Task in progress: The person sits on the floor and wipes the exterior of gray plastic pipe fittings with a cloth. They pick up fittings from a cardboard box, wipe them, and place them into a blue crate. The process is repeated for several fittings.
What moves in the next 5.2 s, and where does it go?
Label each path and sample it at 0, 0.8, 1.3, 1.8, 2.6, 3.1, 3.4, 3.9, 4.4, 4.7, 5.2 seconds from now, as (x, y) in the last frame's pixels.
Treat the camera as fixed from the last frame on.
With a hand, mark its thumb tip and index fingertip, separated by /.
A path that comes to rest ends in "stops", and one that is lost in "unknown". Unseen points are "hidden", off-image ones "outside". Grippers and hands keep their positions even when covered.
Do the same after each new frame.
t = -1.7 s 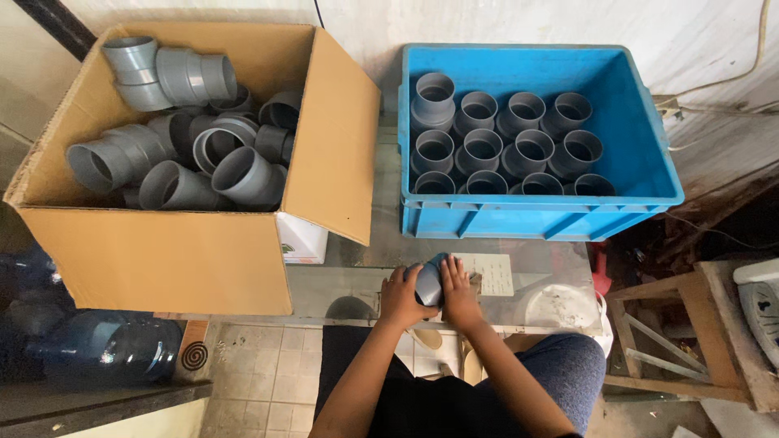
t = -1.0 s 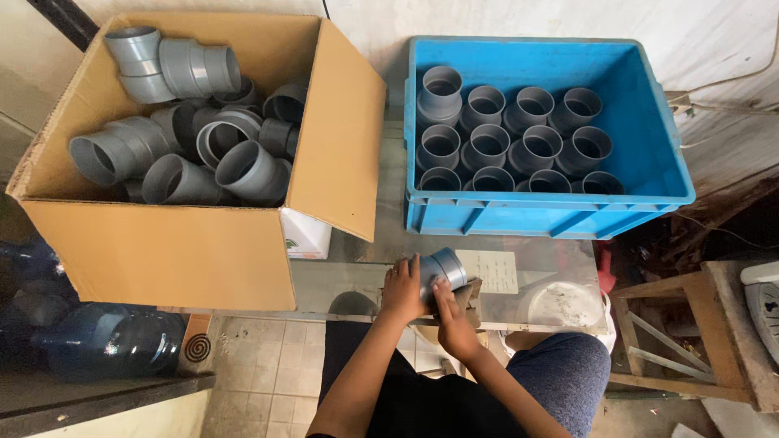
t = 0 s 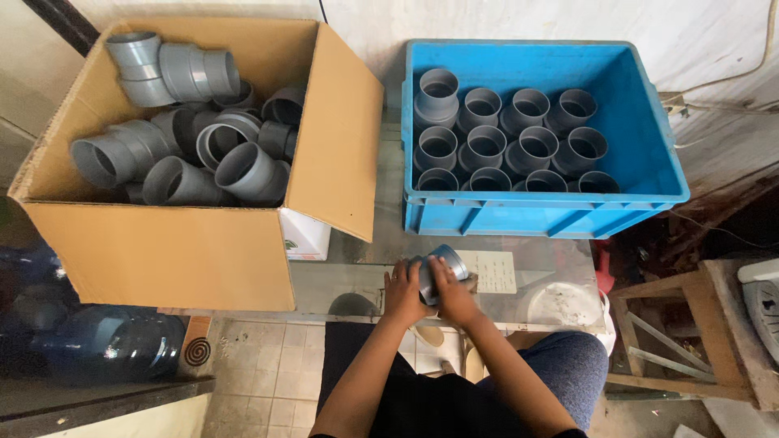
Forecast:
brown wiping cloth: (467, 286) (479, 293) (466, 293) (467, 286) (470, 289) (473, 280) (469, 291) (469, 285) (474, 291) (477, 271) (476, 290)
left hand: (435, 309)/(418, 260) (439, 309)/(420, 259) (428, 299)/(420, 256) (429, 298)/(420, 257) (429, 300)/(423, 262) (437, 307)/(423, 257) (426, 308)/(405, 258) (441, 309)/(418, 259) (447, 306)/(421, 261) (456, 306)/(427, 261) (447, 307)/(413, 273)
right hand: (442, 303)/(431, 255) (457, 312)/(449, 274) (439, 317)/(419, 281) (441, 302)/(427, 280) (442, 303)/(423, 269) (449, 300)/(439, 258) (444, 321)/(449, 279) (446, 311)/(428, 276) (453, 319)/(442, 275) (457, 285)/(440, 243) (461, 299)/(458, 260)

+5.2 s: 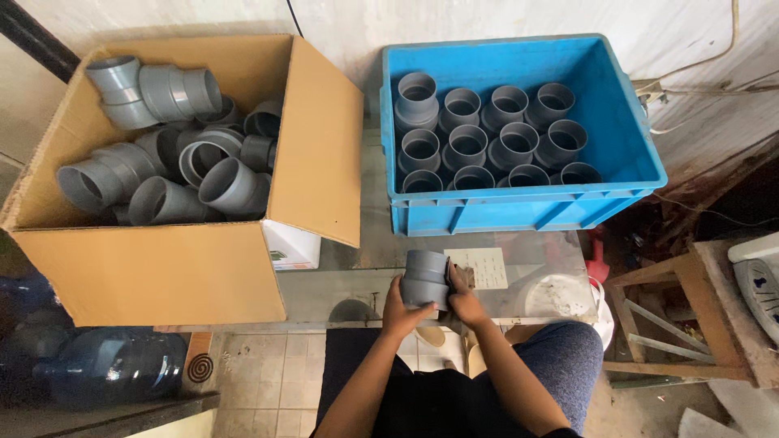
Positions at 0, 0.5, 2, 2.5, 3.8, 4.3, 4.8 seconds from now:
gray plastic pipe fitting: (425, 280) (423, 277) (473, 97) (471, 96) (458, 98) stops
brown wiping cloth: (463, 286) (450, 267) hidden hidden (458, 285) stops
left hand: (437, 305)/(402, 273) (442, 286)/(405, 261) (476, 116)/(469, 71) (470, 115)/(464, 76) (435, 250)/(416, 187) (270, 190)/(225, 158) (239, 195)/(200, 153)
right hand: (450, 296)/(446, 257) (456, 282)/(435, 247) (466, 111)/(485, 70) (464, 103)/(481, 73) (464, 209)/(466, 158) (360, 199)/(345, 151) (274, 216)/(240, 162)

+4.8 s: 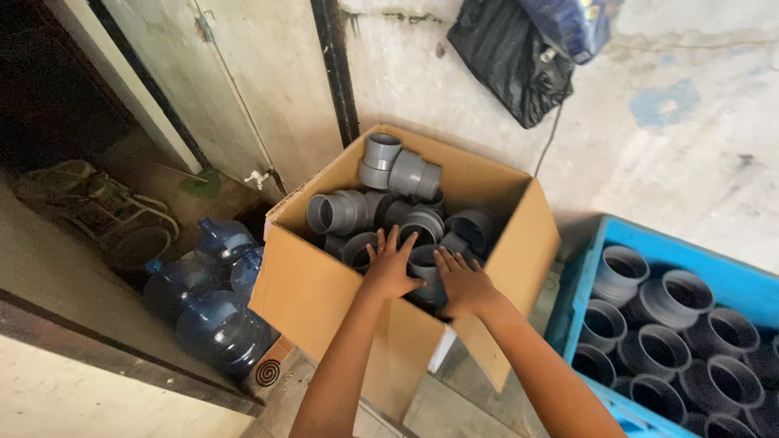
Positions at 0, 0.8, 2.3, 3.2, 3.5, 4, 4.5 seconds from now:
gray plastic pipe fitting: (428, 273) (429, 265) (561, 319) outside outside outside outside
left hand: (426, 283)/(415, 234) (426, 313)/(423, 225) (532, 357)/(564, 285) outside/(551, 431) outside/(544, 424) outside outside/(545, 436)
right hand: (440, 314)/(436, 253) (425, 260)/(424, 229) (535, 373)/(577, 274) outside outside outside outside

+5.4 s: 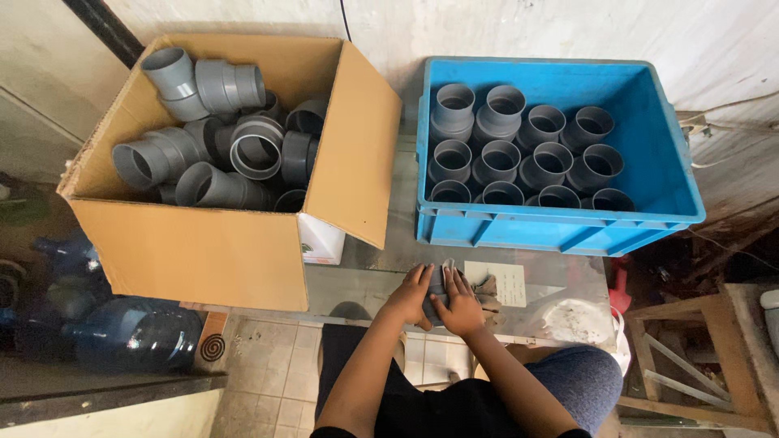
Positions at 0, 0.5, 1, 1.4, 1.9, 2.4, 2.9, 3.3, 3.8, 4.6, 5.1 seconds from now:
left hand: (428, 329)/(430, 265) (421, 329)/(423, 268) (428, 329)/(431, 266) (428, 331)/(429, 267) (424, 322)/(433, 269) (455, 324)/(427, 266) (455, 321)/(425, 274) (455, 321)/(430, 271) (436, 302)/(425, 269) (452, 316)/(440, 284) (450, 323)/(420, 281)
right hand: (429, 296)/(443, 267) (421, 306)/(421, 281) (430, 304)/(439, 271) (430, 302)/(445, 270) (436, 296)/(453, 271) (453, 287)/(449, 268) (455, 297)/(448, 280) (458, 305)/(460, 281) (449, 304)/(454, 278) (447, 295)/(441, 276) (442, 301)/(437, 279)

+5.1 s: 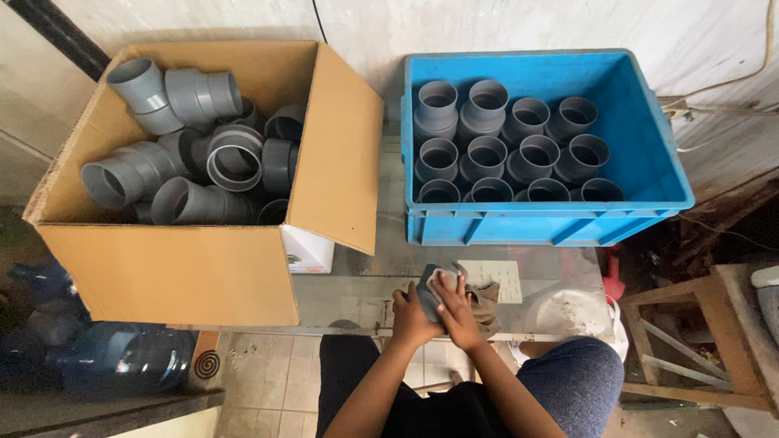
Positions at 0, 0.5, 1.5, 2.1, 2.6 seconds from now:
gray plastic pipe fitting: (433, 293) (430, 289) (425, 285) (420, 286) (416, 286)
left hand: (445, 326)/(412, 284) (435, 322)/(406, 280) (423, 307)/(408, 284) (427, 299)/(409, 268) (430, 306)/(396, 270)
right hand: (436, 304)/(430, 281) (425, 324)/(418, 300) (423, 317)/(418, 287) (424, 283)/(418, 264) (427, 277)/(433, 260)

